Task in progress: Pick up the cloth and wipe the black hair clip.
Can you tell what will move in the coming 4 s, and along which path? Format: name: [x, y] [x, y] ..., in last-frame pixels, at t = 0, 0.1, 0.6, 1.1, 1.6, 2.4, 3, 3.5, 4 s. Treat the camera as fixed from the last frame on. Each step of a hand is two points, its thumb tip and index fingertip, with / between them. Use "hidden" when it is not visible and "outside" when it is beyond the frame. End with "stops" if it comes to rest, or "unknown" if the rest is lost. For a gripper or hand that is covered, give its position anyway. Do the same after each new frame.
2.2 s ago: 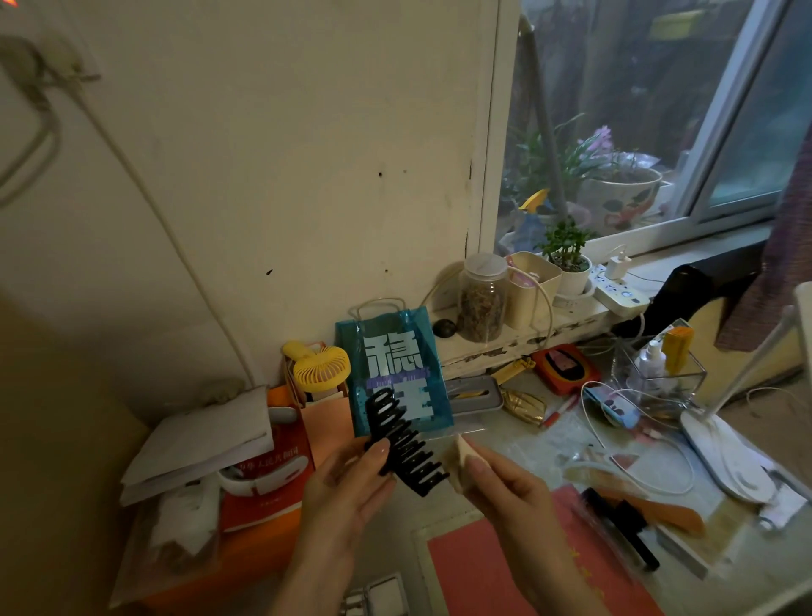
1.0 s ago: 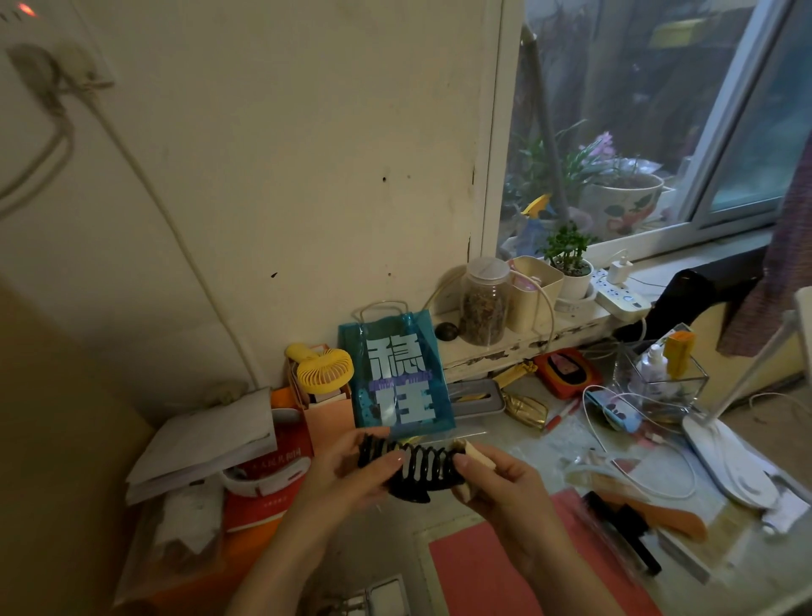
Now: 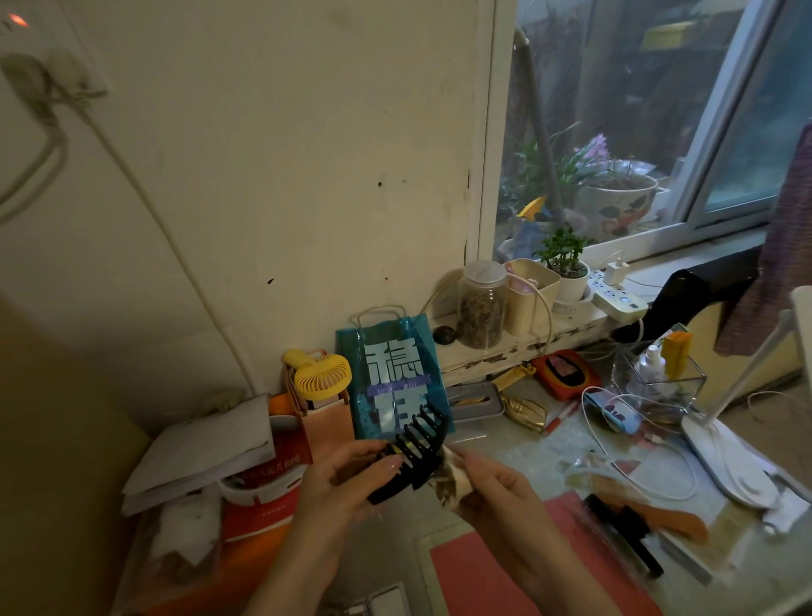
black claw hair clip: [412, 453] [415, 455] [421, 463] [442, 479] [439, 485] [533, 489] [572, 442] [557, 459] [559, 456]
folded beige cloth: [452, 480] [448, 491] [458, 503] [481, 517] [471, 509] [621, 500] [698, 446] [689, 434] [674, 440]
left hand: [402, 471]/[399, 451] [406, 474]/[402, 456] [410, 479]/[404, 462] [426, 490]/[425, 485] [420, 499]/[424, 488] [526, 502]/[516, 496] [572, 450]/[560, 447] [562, 468]/[546, 465] [562, 459]/[542, 454]
right hand: [463, 457]/[430, 460] [454, 463]/[426, 459] [456, 492]/[429, 469] [488, 479]/[447, 465] [468, 532]/[450, 484] [613, 494]/[601, 482] [693, 454]/[685, 441] [685, 439]/[676, 430] [671, 441]/[659, 433]

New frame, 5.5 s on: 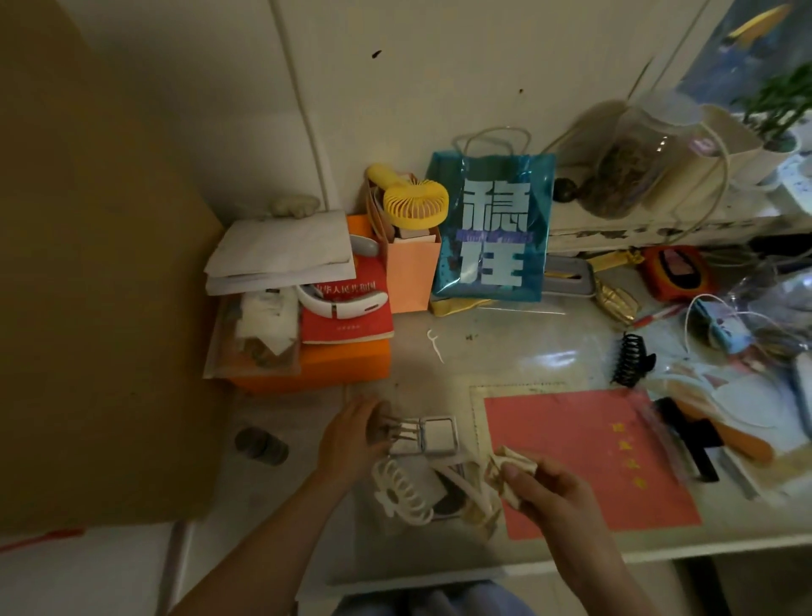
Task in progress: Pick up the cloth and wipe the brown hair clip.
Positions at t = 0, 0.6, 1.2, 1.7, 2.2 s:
folded beige cloth: [510, 472] [503, 450] [543, 403] [581, 382] [651, 356]
brown hair clip: [391, 425] [398, 421] [484, 390] [578, 406] [718, 391]
left hand: [394, 440]/[382, 397] [406, 444]/[392, 408] [465, 406]/[460, 338] [509, 382]/[523, 289] [551, 327]/[547, 237]
right hand: [496, 471]/[498, 457] [498, 449]/[490, 433] [535, 401]/[535, 379] [567, 373]/[565, 359] [638, 347]/[632, 326]

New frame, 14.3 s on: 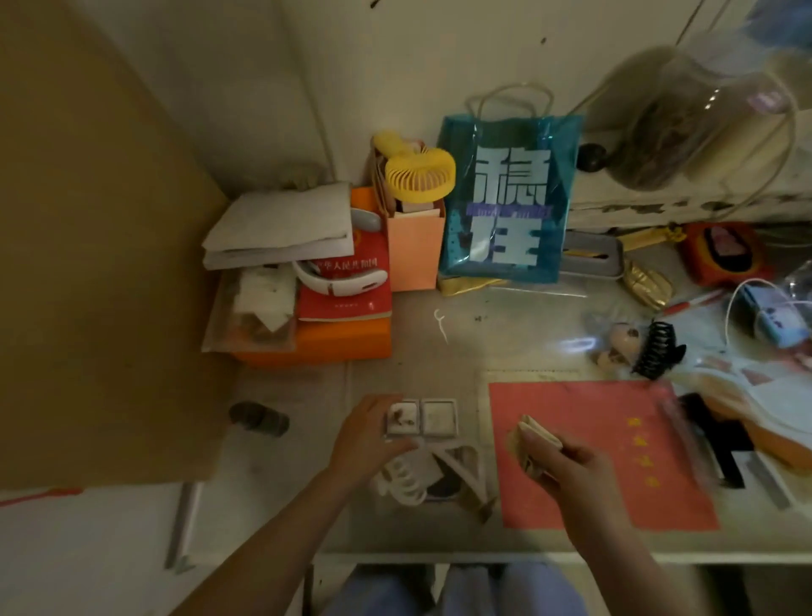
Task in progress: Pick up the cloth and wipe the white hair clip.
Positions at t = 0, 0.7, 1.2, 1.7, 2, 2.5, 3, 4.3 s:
folded beige cloth: [533, 443] [491, 479] [495, 485] [496, 495] [501, 461] [510, 394] [553, 351] [647, 155]
white claw hair clip: [401, 480] [393, 478] [392, 478] [401, 470] [423, 417] [451, 355] [482, 295] [533, 207]
left hand: [425, 440]/[408, 399] [411, 500]/[389, 425] [388, 495]/[372, 448] [394, 469]/[382, 454] [412, 417]/[404, 396] [438, 343]/[431, 320] [462, 306]/[460, 242] [514, 210]/[513, 108]
right hand: [518, 434]/[515, 442] [483, 471]/[478, 470] [484, 479]/[478, 475] [486, 489]/[480, 482] [486, 457]/[481, 452] [493, 393]/[476, 357] [531, 343]/[502, 311] [632, 154]/[587, 136]

